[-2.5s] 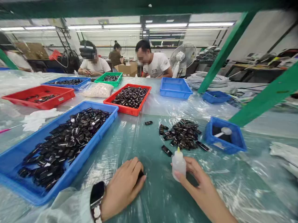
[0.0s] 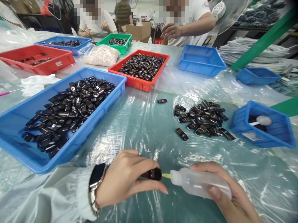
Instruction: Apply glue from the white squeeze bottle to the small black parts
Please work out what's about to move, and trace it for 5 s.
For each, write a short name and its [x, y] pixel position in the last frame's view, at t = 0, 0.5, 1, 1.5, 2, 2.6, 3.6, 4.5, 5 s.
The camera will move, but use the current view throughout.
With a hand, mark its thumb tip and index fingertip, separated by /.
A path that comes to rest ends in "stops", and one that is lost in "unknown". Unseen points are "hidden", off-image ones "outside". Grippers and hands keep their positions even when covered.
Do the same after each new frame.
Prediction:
white squeeze glue bottle: hidden [203, 185] [208, 179] [213, 180] [212, 180] [211, 180] [204, 149] stops
small black plastic part: [152, 174] [153, 178] [159, 165] [161, 169] [161, 170] [160, 171] [140, 134] [143, 142] [151, 154]
left hand: [173, 195]/[160, 173] [174, 197]/[160, 176] [157, 167]/[165, 159] [158, 171]/[166, 160] [159, 174]/[166, 161] [158, 175]/[165, 163] [141, 138]/[144, 133] [147, 144]/[152, 139] [149, 157]/[159, 148]

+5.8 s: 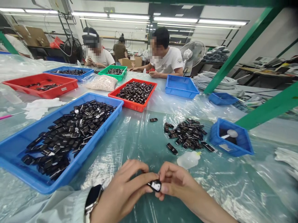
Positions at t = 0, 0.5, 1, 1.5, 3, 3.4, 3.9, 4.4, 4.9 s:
white squeeze glue bottle: [189, 160] [189, 160] [189, 162] [194, 172] [192, 193] [191, 193] [193, 193] [195, 192] [195, 192]
small black plastic part: [154, 185] [72, 115] hidden hidden hidden hidden hidden hidden hidden
small black plastic part: [153, 120] [153, 120] [157, 120] [146, 151] [150, 185] [150, 187] [152, 184] [151, 178] [150, 181]
left hand: [152, 187]/[161, 177] [96, 135]/[91, 116] [158, 124]/[158, 118] [152, 147]/[153, 151] [159, 196]/[162, 184] [160, 199]/[161, 184] [151, 187]/[162, 181] [152, 186]/[158, 168] [152, 189]/[158, 174]
right hand: [160, 186]/[162, 182] [212, 170]/[229, 159] [184, 165]/[182, 157] [189, 169]/[179, 157] [192, 185]/[182, 182] [192, 186]/[182, 183] [192, 189]/[183, 184] [196, 189]/[187, 183] [197, 191]/[187, 183]

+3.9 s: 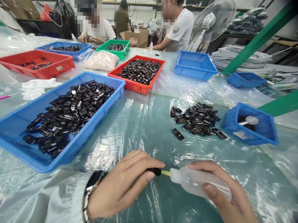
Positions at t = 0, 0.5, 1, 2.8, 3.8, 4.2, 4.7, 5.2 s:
white squeeze glue bottle: [201, 182] [205, 181] [205, 182] [184, 151] stops
small black plastic part: [153, 171] [152, 164] [152, 167] [160, 166] [151, 172] [152, 181] [155, 187] hidden
left hand: [152, 173]/[165, 167] [153, 171]/[162, 154] [153, 174]/[162, 160] [151, 166]/[156, 158] [154, 171]/[159, 164] [154, 179]/[163, 174] [154, 182]/[164, 183] [119, 122]/[124, 107]
right hand: [200, 178]/[188, 170] [206, 178]/[193, 170] [206, 181]/[193, 170] [238, 145]/[232, 143] unknown

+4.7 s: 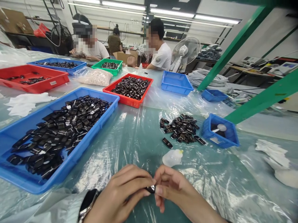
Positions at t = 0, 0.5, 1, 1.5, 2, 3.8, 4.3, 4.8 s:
white squeeze glue bottle: [172, 158] [172, 158] [190, 154] [179, 167] hidden [183, 180] stops
small black plastic part: [167, 143] [167, 143] [169, 146] [157, 154] [141, 165] [145, 177] [145, 177] [146, 180]
left hand: [149, 189]/[158, 188] [116, 136]/[121, 122] [170, 148]/[170, 146] [147, 158]/[147, 167] [149, 163]/[147, 169] [152, 182]/[156, 174] [152, 183]/[155, 173] [152, 185]/[155, 176]
right hand: [153, 186]/[155, 185] [171, 162]/[180, 144] [185, 154]/[186, 147] [172, 166]/[170, 156] unknown

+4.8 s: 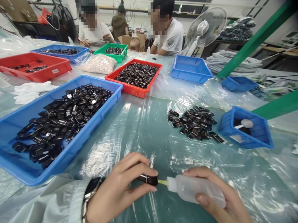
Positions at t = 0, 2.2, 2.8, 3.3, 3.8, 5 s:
white squeeze glue bottle: [196, 190] [197, 190] [200, 175] [193, 151] stops
small black plastic part: [148, 180] [148, 178] [141, 159] [136, 150] [141, 158] [94, 136]
left hand: [156, 187]/[159, 177] [154, 184]/[161, 174] [144, 163]/[151, 153] [139, 153]/[145, 144] [144, 162]/[152, 152] [98, 145]/[97, 121]
right hand: [194, 187]/[185, 178] [197, 189]/[186, 178] [198, 169]/[189, 162] [196, 158]/[204, 147] [152, 161]/[145, 167] [189, 182]/[210, 177]

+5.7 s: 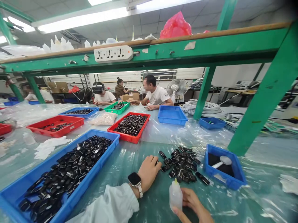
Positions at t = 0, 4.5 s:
left hand: [161, 167]/[161, 164] outside/[145, 212]

